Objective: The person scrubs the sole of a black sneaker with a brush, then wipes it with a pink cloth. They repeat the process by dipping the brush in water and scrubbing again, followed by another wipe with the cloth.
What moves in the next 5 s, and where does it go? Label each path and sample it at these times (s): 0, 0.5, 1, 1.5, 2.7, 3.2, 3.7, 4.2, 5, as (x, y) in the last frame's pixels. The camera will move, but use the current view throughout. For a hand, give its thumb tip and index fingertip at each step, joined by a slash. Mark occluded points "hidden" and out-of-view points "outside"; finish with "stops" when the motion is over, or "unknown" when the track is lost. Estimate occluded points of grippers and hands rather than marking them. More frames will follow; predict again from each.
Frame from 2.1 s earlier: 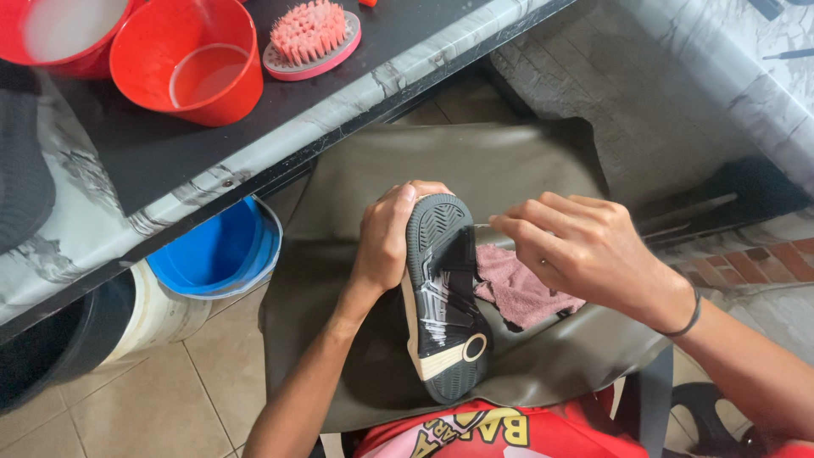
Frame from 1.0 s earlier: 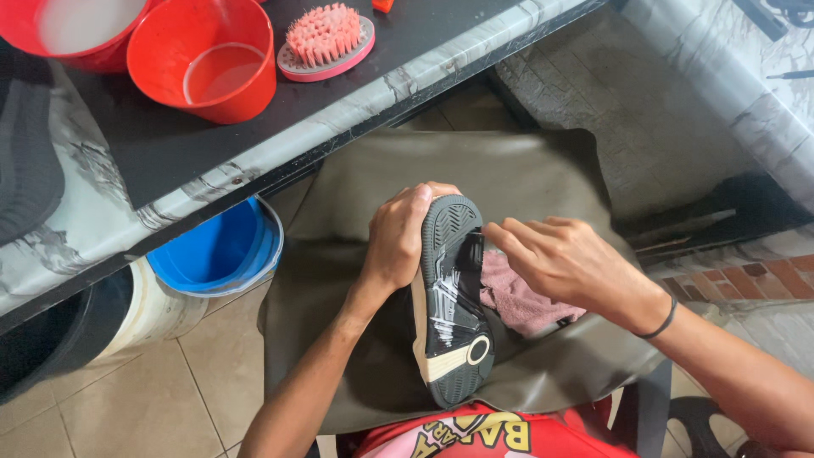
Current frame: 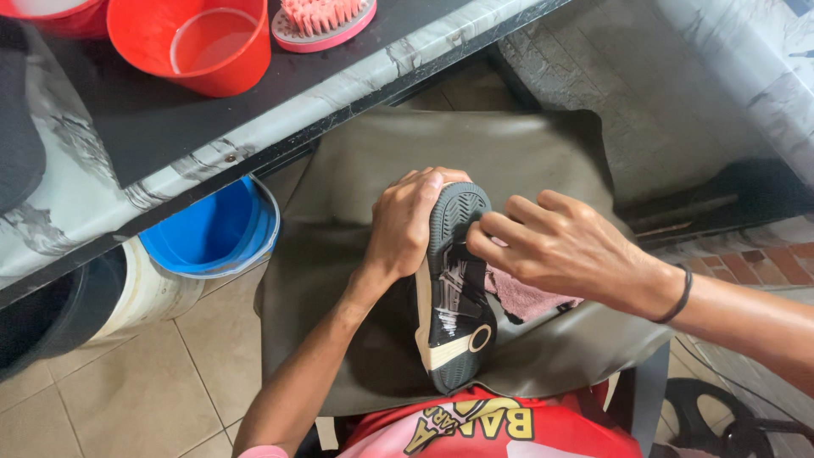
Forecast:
black sneaker with cream trim: (455, 289) (456, 286) (456, 288) (435, 285) (412, 274) (425, 279) (422, 279) (425, 281) (427, 287)
small thin metal pick tool: (464, 243) (483, 238) (455, 245) (491, 133) hidden (418, 226) (422, 222) (419, 229) (418, 243)
left hand: (435, 184)/(477, 187) (427, 181)/(468, 184) (429, 182)/(466, 183) (392, 183)/(433, 191) (375, 186)/(406, 174) (388, 192)/(416, 183) (380, 189)/(419, 189) (383, 183)/(427, 178) (383, 186)/(429, 182)
right hand: (490, 242)/(494, 246) (498, 243)/(516, 249) (479, 249)/(488, 249) (496, 141)/(500, 135) (330, 72)/(326, 86) (433, 223)/(439, 227) (439, 218)/(446, 224) (440, 236)/(444, 238) (439, 246)/(442, 245)

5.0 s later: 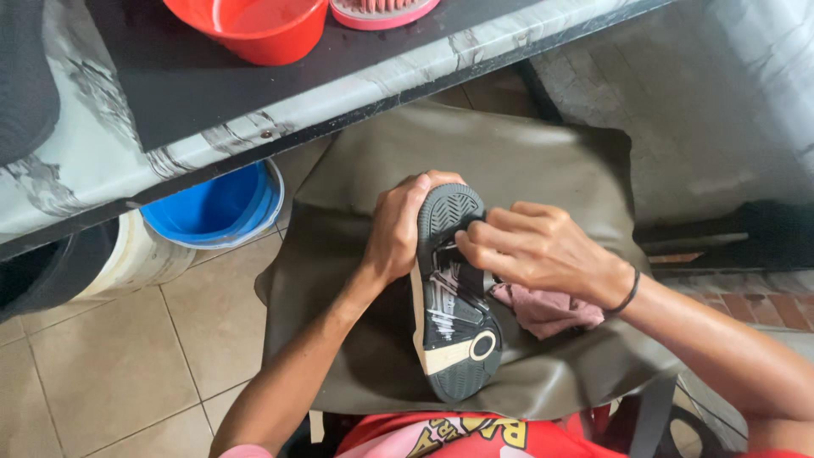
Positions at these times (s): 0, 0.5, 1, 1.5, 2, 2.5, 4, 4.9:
small thin metal pick tool: (452, 246) (488, 243) (478, 244) (484, 251) (481, 246) (480, 244) (491, 254) (494, 253)
right hand: (476, 252)/(476, 250) (511, 249)/(507, 253) (497, 250)/(500, 262) (511, 255)/(515, 274) (503, 254)/(507, 270) (506, 253)/(506, 269) (513, 259)/(520, 281) (516, 262)/(518, 281)

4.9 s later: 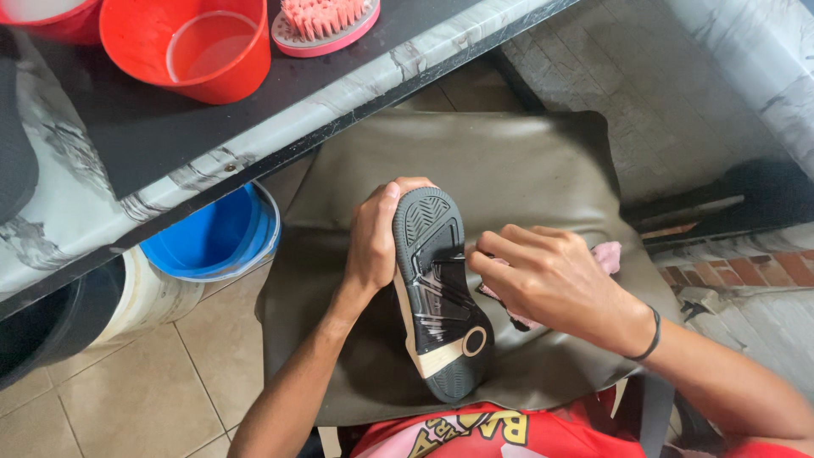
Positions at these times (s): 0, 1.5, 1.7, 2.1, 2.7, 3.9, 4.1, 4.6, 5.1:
small thin metal pick tool: (463, 257) (478, 244) (476, 239) (473, 262) (471, 250) (484, 253) (476, 250) (485, 229) (459, 228)
right hand: (484, 263)/(490, 281) (498, 251)/(509, 266) (495, 249)/(504, 263) (497, 273)/(501, 289) (494, 264)/(499, 279) (506, 267)/(508, 273) (497, 262)/(502, 273) (509, 243)/(504, 246) (482, 234)/(490, 250)

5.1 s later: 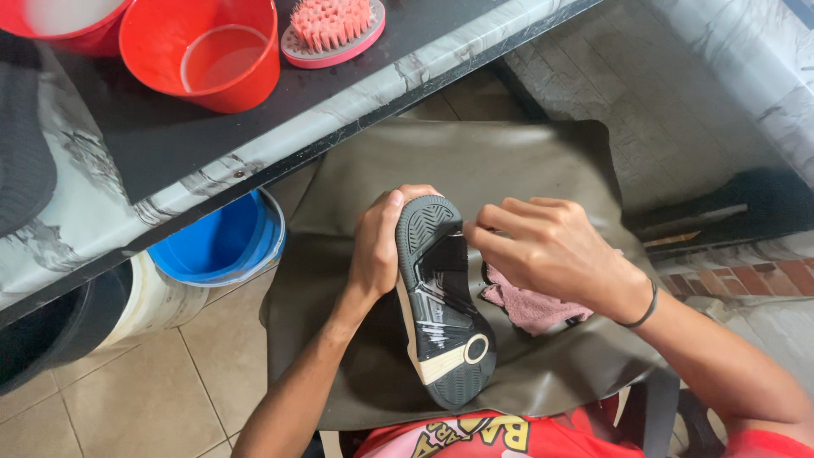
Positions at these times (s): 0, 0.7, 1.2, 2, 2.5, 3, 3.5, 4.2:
pink cloth: (534, 305) (534, 305) (534, 305) (534, 305) (534, 305) (534, 305) (534, 305) (477, 258)
small thin metal pick tool: (460, 234) (461, 236) (468, 222) (470, 226) (472, 231) (479, 264) (555, 236) (478, 251)
right hand: (483, 240)/(491, 256) (485, 237)/(493, 252) (508, 234)/(495, 245) (499, 239)/(507, 250) (489, 245)/(495, 253) (501, 280)/(503, 291) (537, 270)/(543, 245) (493, 276)/(487, 259)

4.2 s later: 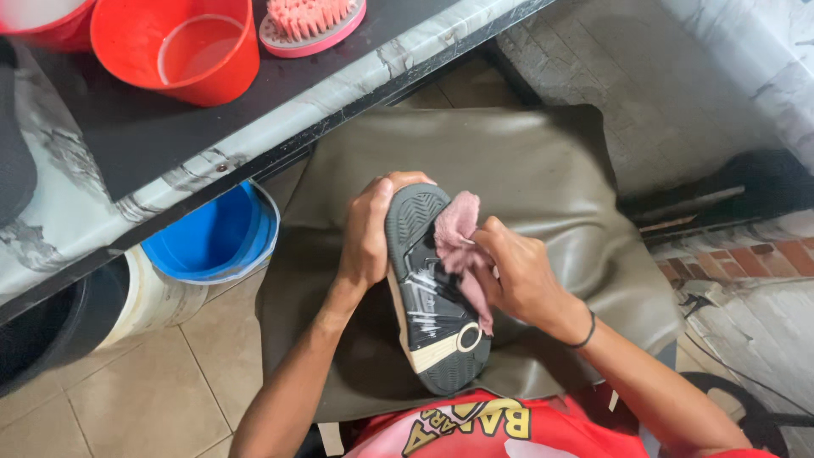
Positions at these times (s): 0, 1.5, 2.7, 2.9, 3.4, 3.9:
black sneaker with cream trim: (435, 290) (425, 285) (417, 282) (419, 299) (427, 293) (436, 296)
pink cloth: (462, 248) (527, 282) (527, 282) (527, 282) (548, 309) (521, 321)
small thin metal pick tool: (468, 242) (589, 202) (630, 192) (680, 177) (580, 278) (460, 256)
olive-green leather sheet: (458, 254) (458, 254) (454, 263) (471, 271) (428, 266) (428, 266)
left hand: (380, 193)/(432, 192) (377, 178)/(421, 183) (364, 181)/(412, 180) (351, 192)/(410, 197) (373, 188)/(428, 197) (389, 195)/(442, 204)
right hand: (483, 266)/(476, 249) (576, 211)/(584, 213) (622, 208)/(633, 209) (673, 195)/(683, 204) (587, 293)/(599, 290) (493, 265)/(475, 261)

